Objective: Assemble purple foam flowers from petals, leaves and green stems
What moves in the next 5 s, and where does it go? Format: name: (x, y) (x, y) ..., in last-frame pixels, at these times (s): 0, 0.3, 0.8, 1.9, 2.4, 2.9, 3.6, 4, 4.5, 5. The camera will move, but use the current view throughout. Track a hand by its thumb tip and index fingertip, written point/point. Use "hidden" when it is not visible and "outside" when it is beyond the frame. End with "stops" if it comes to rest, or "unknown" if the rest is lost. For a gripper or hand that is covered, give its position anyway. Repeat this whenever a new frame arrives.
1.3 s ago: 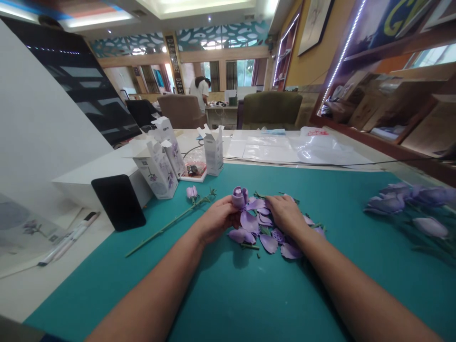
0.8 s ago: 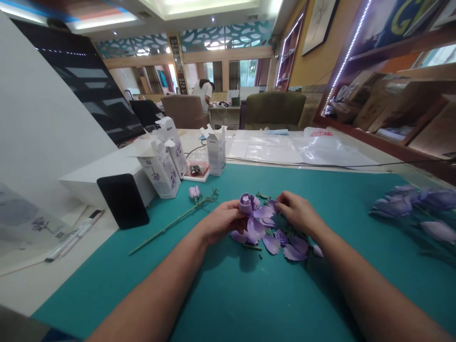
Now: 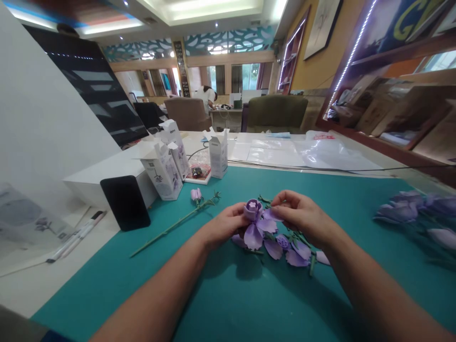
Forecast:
partly assembled purple flower: (255, 219) (254, 217) (253, 219) (255, 220) (251, 215) (243, 208) (249, 215) (251, 216) (254, 222) (256, 228)
purple foam petal: (269, 214) (266, 213) (264, 214) (265, 216) (264, 214) (261, 206) (268, 215) (269, 216) (271, 227) (275, 235)
purple foam petal: hidden hidden hidden hidden hidden hidden hidden hidden (279, 209) (271, 215)
left hand: (259, 219)/(260, 215) (258, 218)/(258, 214) (259, 217)/(260, 214) (261, 218)/(263, 214) (257, 216)/(260, 208) (249, 209)/(253, 203) (254, 216)/(257, 208) (258, 215)/(258, 209) (260, 222)/(261, 218) (263, 228)/(259, 225)
right hand: (269, 211)/(273, 209) (267, 212)/(271, 211) (266, 212)/(271, 212) (267, 216)/(272, 213) (266, 205)/(269, 210) (274, 218)/(268, 217) (274, 228)/(270, 227) (278, 222)/(265, 218) (278, 205)/(281, 205) (271, 212)/(269, 211)

